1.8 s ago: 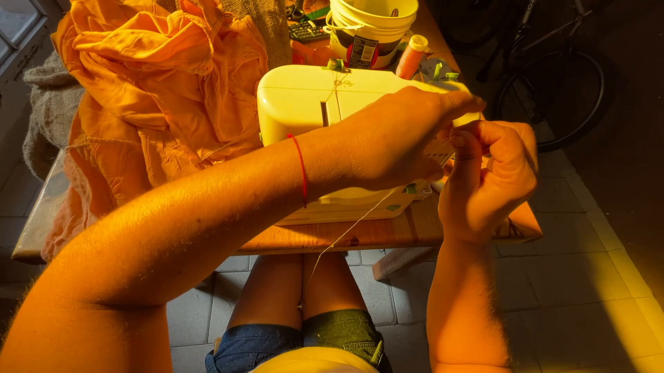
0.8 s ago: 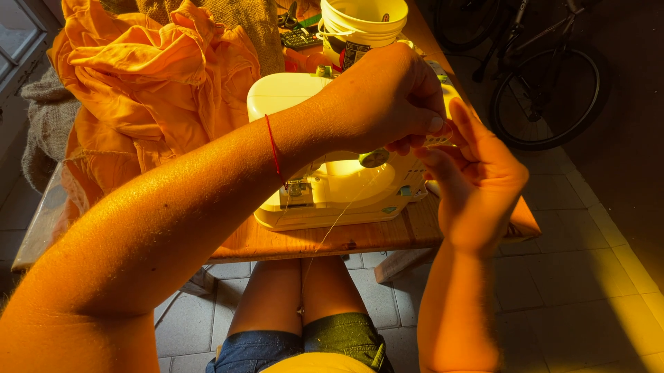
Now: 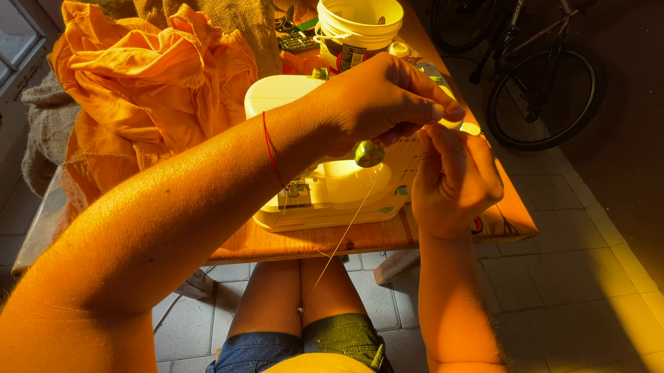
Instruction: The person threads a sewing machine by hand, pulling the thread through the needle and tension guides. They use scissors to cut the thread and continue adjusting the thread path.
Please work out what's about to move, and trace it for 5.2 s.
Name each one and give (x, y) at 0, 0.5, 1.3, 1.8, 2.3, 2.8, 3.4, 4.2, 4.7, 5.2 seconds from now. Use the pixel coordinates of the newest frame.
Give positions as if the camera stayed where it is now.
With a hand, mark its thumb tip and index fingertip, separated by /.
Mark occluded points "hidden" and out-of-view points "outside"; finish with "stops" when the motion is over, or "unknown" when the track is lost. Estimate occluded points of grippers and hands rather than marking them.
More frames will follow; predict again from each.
red and black scissors: (476, 224) (476, 224) (476, 224) (476, 224) (476, 224) (476, 224) (476, 224) (476, 224) (476, 224) (460, 206)
strand of sewing thread: (370, 189) (361, 187) (358, 197) (354, 204) (349, 205) (350, 202) (352, 202) (398, 174) (392, 173) (392, 170)
left hand: (444, 115)/(460, 118) (401, 129)/(399, 144) (402, 130)/(407, 140) (414, 137)/(403, 129) (420, 124)/(418, 127) (417, 126)/(413, 129) (402, 123)/(399, 124) (426, 202)/(443, 203) (422, 210)/(421, 205) (421, 212)/(418, 203)
right hand: (433, 129)/(430, 127) (420, 144)/(406, 131) (436, 123)/(431, 131) (422, 124)/(426, 135) (416, 128)/(435, 130) (429, 124)/(438, 130) (486, 145)/(488, 149) (438, 209)/(440, 217) (449, 221)/(443, 216) (460, 190)/(474, 181)

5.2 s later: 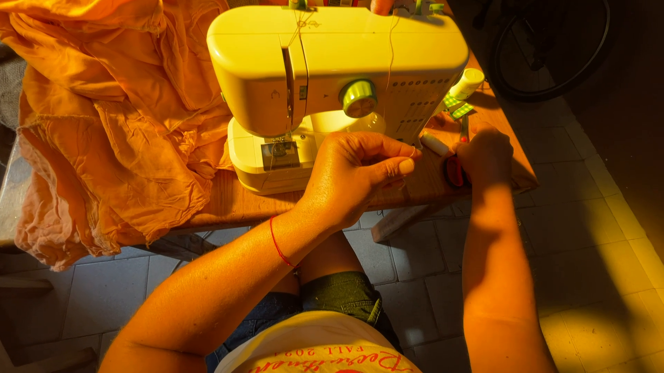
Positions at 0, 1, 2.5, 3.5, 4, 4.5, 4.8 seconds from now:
red and black scissors: (460, 159) (464, 162) (434, 174) (482, 145) (466, 191) (473, 139) (474, 142)
strand of sewing thread: (387, 119) (394, 123) (396, 125) (397, 152) (356, 197) (364, 193) (364, 193)
left hand: (418, 165)/(415, 156) (409, 167)/(412, 151) (412, 174)/(414, 157) (378, 213)/(386, 214) (349, 230)/(346, 228) (316, 268)/(317, 273) (256, 281)/(256, 291)
right hand: (460, 142)/(475, 132) (468, 160)/(456, 162) (426, 168)/(430, 170) (483, 144)/(478, 132) (447, 188)/(472, 188) (469, 135)/(459, 99) (447, 126)/(456, 138)

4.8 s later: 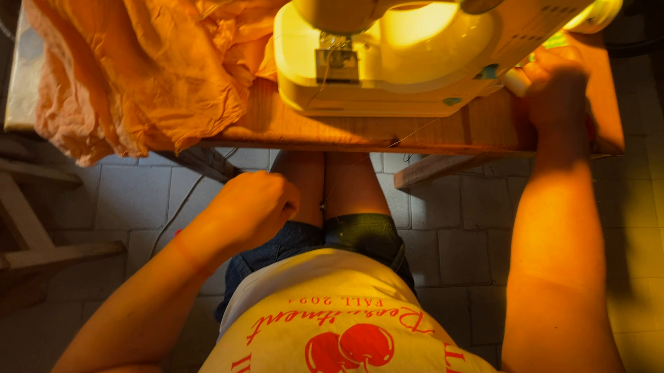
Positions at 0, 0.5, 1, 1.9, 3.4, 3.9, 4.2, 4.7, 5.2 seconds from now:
red and black scissors: (555, 88) (550, 102) stops
small metal bobbin: hidden (323, 204) (339, 184) (339, 143) (348, 140) (376, 160) (386, 164) (371, 133) (374, 139)
strand of sewing thread: (413, 133) (413, 133) (413, 133) (391, 140) (372, 131) (420, 125) (431, 124) (418, 131) (440, 103)
left hand: (283, 209)/(281, 219) (297, 188)/(300, 184) (346, 199)/(340, 171) (348, 151)/(334, 123) (347, 147)/(332, 142) (372, 166)/(379, 142) (377, 161)/(392, 149) (370, 139)/(373, 119) (366, 145)/(371, 124)
right hand: (527, 63)/(535, 80) (333, 216)/(338, 209) (344, 185)/(338, 171) (348, 173)/(343, 172) (355, 145)/(357, 136) (384, 149)/(380, 153) (393, 151)/(388, 157) (388, 155)/(388, 158) (366, 158)/(363, 165)

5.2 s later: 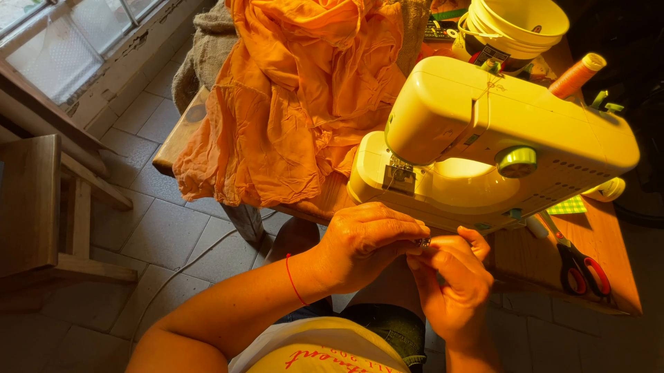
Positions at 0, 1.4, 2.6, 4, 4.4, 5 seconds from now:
small metal bobbin: (424, 242) (447, 277) (449, 291) (433, 275) (435, 298) (430, 342)
strand of sewing thread: (472, 228) (511, 238) (538, 250) (500, 240) (503, 239) (451, 255)
left hand: (419, 245)/(426, 231) (435, 291)/(442, 283) (422, 297)/(445, 294) (423, 279)/(429, 271) (414, 304)/(431, 298) (420, 344)/(435, 337)
right hand: (413, 255)/(409, 260) (449, 248)/(439, 250) (472, 290)/(456, 287) (421, 283)/(419, 280) (441, 286)/(436, 277) (481, 306)/(520, 294)

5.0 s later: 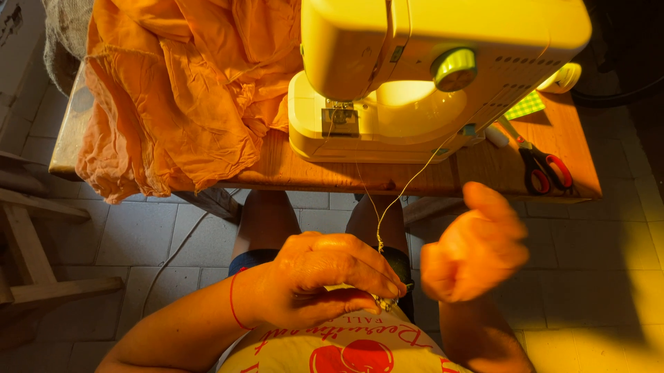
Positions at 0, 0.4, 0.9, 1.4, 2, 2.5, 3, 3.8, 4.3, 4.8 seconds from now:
small metal bobbin: (386, 300) (391, 313) (456, 330) (411, 200) (407, 178) (403, 193) (429, 220) (422, 201) (430, 225) (434, 249)
strand of sewing thread: (395, 201) (411, 207) (405, 194) (398, 154) (438, 176) (432, 169) (453, 166) (458, 160) (475, 149) (486, 137)
left hand: (375, 306)/(390, 294) (378, 318)/(394, 305) (430, 335)/(458, 328) (404, 211)/(408, 191) (398, 179)/(404, 170) (380, 199)/(399, 187) (399, 244)/(426, 228) (386, 213)/(411, 205) (395, 248)/(422, 231) (405, 264)/(425, 260)
right hand: (444, 239)/(478, 220) (379, 215)/(360, 207) (289, 137)/(267, 102) (400, 292)/(387, 295) (411, 228)/(405, 229) (383, 223)/(377, 210) (445, 212)/(426, 214) (412, 225)/(400, 229) (418, 237)/(416, 235) (425, 236)/(410, 214)

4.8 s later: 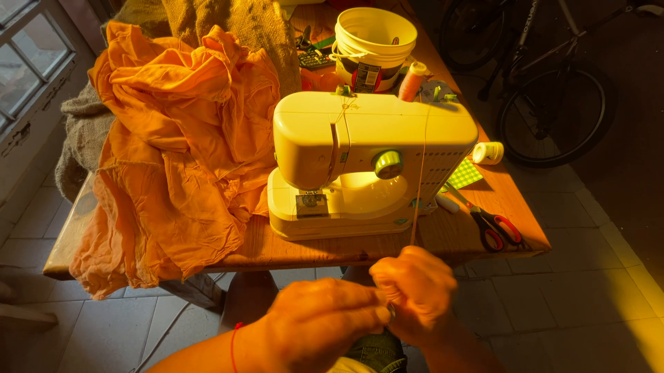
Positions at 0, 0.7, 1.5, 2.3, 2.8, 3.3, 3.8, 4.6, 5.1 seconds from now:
small metal bobbin: (390, 310) (366, 233) (367, 246) (367, 258) (356, 249) (361, 249) (359, 252) (357, 246) (374, 269)
strand of sewing thread: (416, 214) (407, 218) (406, 203) (411, 186) (411, 202) (397, 197) (408, 192) (399, 209) (407, 197)
left hand: (368, 327)/(386, 322) (357, 234)/(363, 227) (365, 246)/(363, 237) (366, 260)/(370, 251) (351, 246)/(351, 238) (355, 252)/(356, 239) (356, 254)/(359, 247) (350, 243)/(355, 236) (359, 275)/(372, 265)
right hand: (381, 299)/(374, 282) (370, 251)/(367, 267) (387, 229)/(374, 245) (368, 225)/(356, 236) (379, 231)/(366, 259) (362, 238)/(365, 255) (384, 226)/(368, 245) (355, 260)/(353, 267) (381, 231)/(372, 250)

